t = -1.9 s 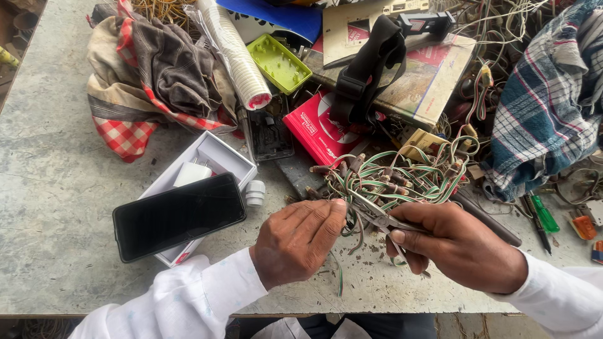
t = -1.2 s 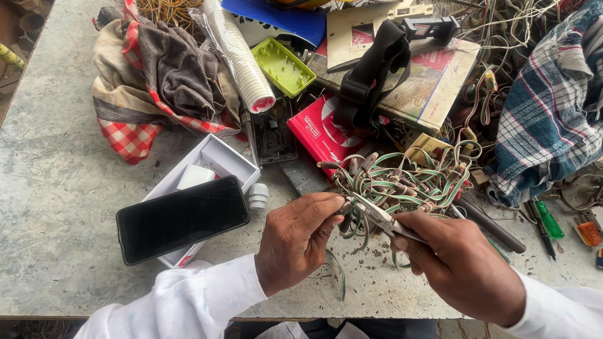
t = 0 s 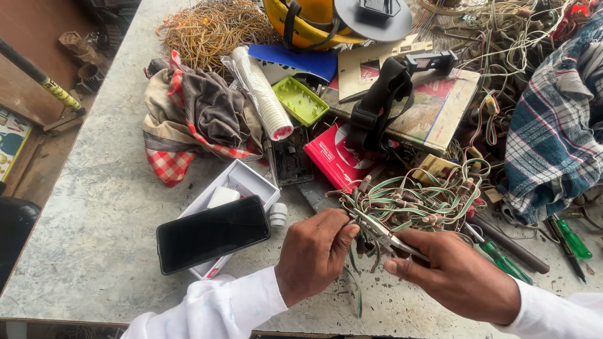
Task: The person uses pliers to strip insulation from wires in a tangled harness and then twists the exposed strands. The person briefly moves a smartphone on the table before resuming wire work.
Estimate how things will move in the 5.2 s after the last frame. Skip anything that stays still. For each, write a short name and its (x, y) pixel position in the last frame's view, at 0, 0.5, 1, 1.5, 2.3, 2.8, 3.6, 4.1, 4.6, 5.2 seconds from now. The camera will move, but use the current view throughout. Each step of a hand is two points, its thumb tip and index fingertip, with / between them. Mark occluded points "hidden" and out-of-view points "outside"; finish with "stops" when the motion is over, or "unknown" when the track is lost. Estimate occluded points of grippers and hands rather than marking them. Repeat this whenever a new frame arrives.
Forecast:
metal needle-nose pliers: (383, 234) (379, 239) (388, 230) (382, 228) (371, 225) (371, 228) (375, 233) (378, 230) (379, 232) (379, 224)
left hand: (357, 225)/(349, 223) (351, 220)/(355, 217) (358, 232)/(350, 216) (359, 235)/(349, 223) (357, 236)/(350, 223) (355, 234)/(352, 222) (361, 244)/(350, 226) (361, 243)/(353, 227) (361, 246)/(353, 227) (354, 233)/(354, 219)
right hand: (388, 264)/(398, 265) (390, 249)/(378, 268) (405, 251)/(399, 236) (401, 248)/(395, 235) (390, 244)/(390, 238) (385, 255)/(380, 245) (379, 254)/(367, 248) (408, 254)/(383, 218) (387, 255)/(384, 256) (408, 250)/(383, 222)

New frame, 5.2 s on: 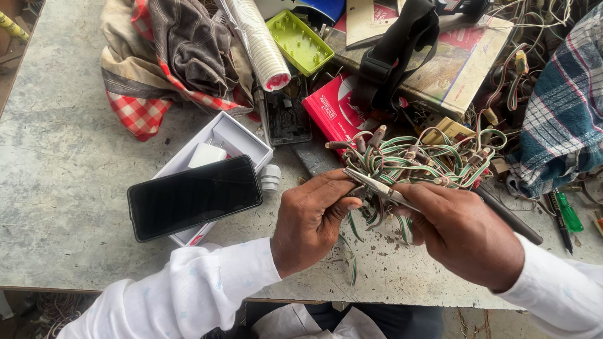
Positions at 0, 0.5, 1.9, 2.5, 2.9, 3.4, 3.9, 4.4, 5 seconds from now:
metal needle-nose pliers: (383, 190) (381, 195) (376, 196) (381, 197) (390, 202) (393, 203) (392, 204) (397, 203) (390, 211)
tangled green-striped wire harness: (410, 166) (411, 166) (413, 170) (411, 171) (413, 171) (414, 172) (415, 174) (409, 174) (413, 179)
left hand: (361, 200)/(360, 184) (364, 210)/(360, 192) (368, 217)/(360, 202) (367, 212)/(362, 204) (371, 222)/(364, 214) (371, 225)/(364, 223) (369, 225)/(358, 229) (364, 219)/(359, 223) (364, 223)/(348, 231)
right hand: (413, 219)/(389, 188) (398, 217)/(392, 224) (388, 219)/(385, 220) (392, 220)/(387, 223) (410, 228)/(414, 220) (412, 228)/(429, 226) (403, 226)/(419, 222) (406, 222)/(430, 234) (406, 231)/(407, 225)

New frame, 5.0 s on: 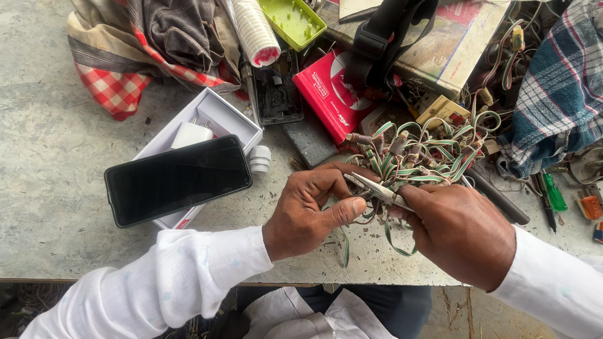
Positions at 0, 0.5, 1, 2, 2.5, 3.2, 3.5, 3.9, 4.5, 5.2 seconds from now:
metal needle-nose pliers: (384, 194) (380, 192) (386, 193) (375, 182) (360, 171) (371, 182) (370, 184) (372, 185) (370, 189) (380, 192)
left hand: (360, 206)/(343, 215) (362, 206)/(342, 214) (366, 209)/(344, 217) (353, 183)/(349, 180) (350, 179)/(343, 176) (353, 187)/(350, 176) (352, 188)/(350, 180) (354, 189)/(349, 182) (358, 198)/(351, 186) (363, 203)/(358, 189)
right hand: (400, 215)/(401, 208) (388, 217)/(400, 210) (383, 215)/(392, 228) (404, 206)/(393, 188) (380, 191)/(375, 176) (376, 216)/(385, 194) (369, 207)/(378, 194) (367, 215)/(379, 212) (362, 218)/(376, 208) (366, 216)/(373, 220)

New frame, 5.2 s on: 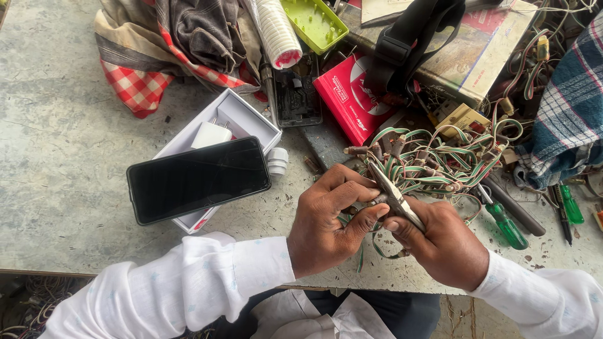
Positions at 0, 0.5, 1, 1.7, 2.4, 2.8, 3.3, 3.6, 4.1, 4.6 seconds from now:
metal needle-nose pliers: (397, 201) (408, 197) (456, 199) (441, 182) (402, 178) (387, 172) (378, 198) (380, 191) (411, 186) (414, 190)
tangled green-striped wire harness: (422, 168) (423, 171) (415, 173) (412, 173) (404, 175) (399, 175) (409, 171) (408, 167) (410, 175) (412, 169)
left hand: (383, 212)/(378, 198) (371, 194)/(371, 186) (365, 190)/(368, 177) (375, 203)/(377, 183) (369, 202)/(376, 180) (375, 196)/(371, 180) (371, 191)/(359, 179) (372, 192)/(355, 179) (391, 202)/(374, 179) (379, 200)/(386, 172)
right hand: (383, 224)/(389, 228) (408, 221)/(401, 239) (452, 229)/(420, 214) (435, 203)/(445, 202) (405, 190)/(402, 169) (401, 183)/(395, 162) (389, 210)/(394, 185) (393, 201)/(397, 177) (406, 206)/(411, 189) (413, 211)/(415, 197)

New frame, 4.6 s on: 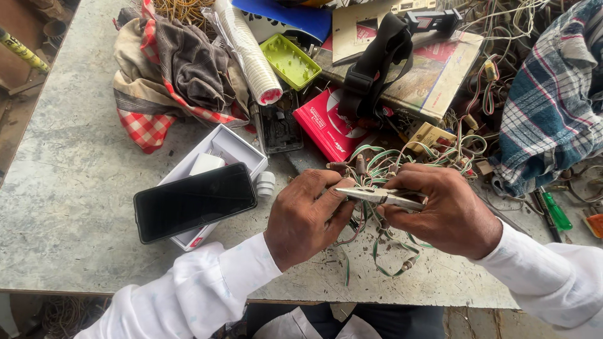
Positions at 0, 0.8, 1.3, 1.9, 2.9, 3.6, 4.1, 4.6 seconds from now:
metal needle-nose pliers: (377, 196) (386, 194) (353, 219) (441, 210) (444, 240) (458, 274) stops
tangled green-striped wire harness: (388, 181) (383, 190) (385, 188) (394, 188) (397, 194) (398, 221) stops
left hand: (352, 208)/(352, 183) (355, 203)/(357, 188) (355, 206)/(361, 192) (347, 196)/(350, 183) (357, 199)/(346, 181) (183, 9)/outside (160, 18)/(140, 4) (317, 332)/(301, 301)
right hand: (385, 217)/(386, 204) (378, 222)/(379, 190) (375, 217)/(364, 200) (437, 235)/(429, 202) (445, 245)/(468, 233) unknown

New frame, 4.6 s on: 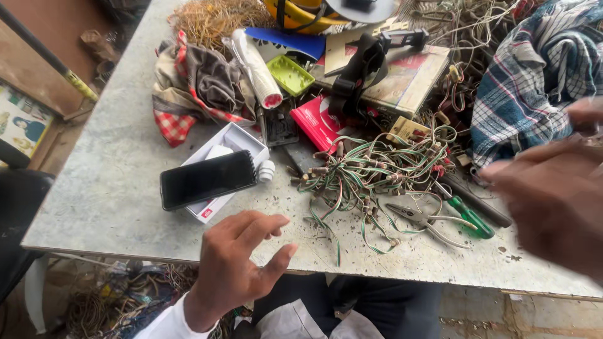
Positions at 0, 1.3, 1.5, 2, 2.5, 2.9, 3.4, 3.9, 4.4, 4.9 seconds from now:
tangled green-striped wire harness: (372, 169) (361, 164) stops
left hand: (297, 239)/(286, 213) (325, 205)/(317, 182) (326, 206)/(323, 186) (322, 196)/(316, 190) (323, 197)/(315, 194) (322, 196)/(316, 194) (323, 196)/(321, 190) (329, 203)/(324, 195) (334, 210)/(325, 200) (337, 216)/(324, 205)
right hand: (444, 231)/(418, 217) (374, 193)/(355, 176) (366, 187)/(352, 178) (344, 194)/(336, 174) (354, 188)/(353, 176) (360, 195)/(355, 185) (344, 207)/(354, 189) (357, 194)/(357, 185) (345, 197)/(352, 187) (348, 210)/(347, 202)

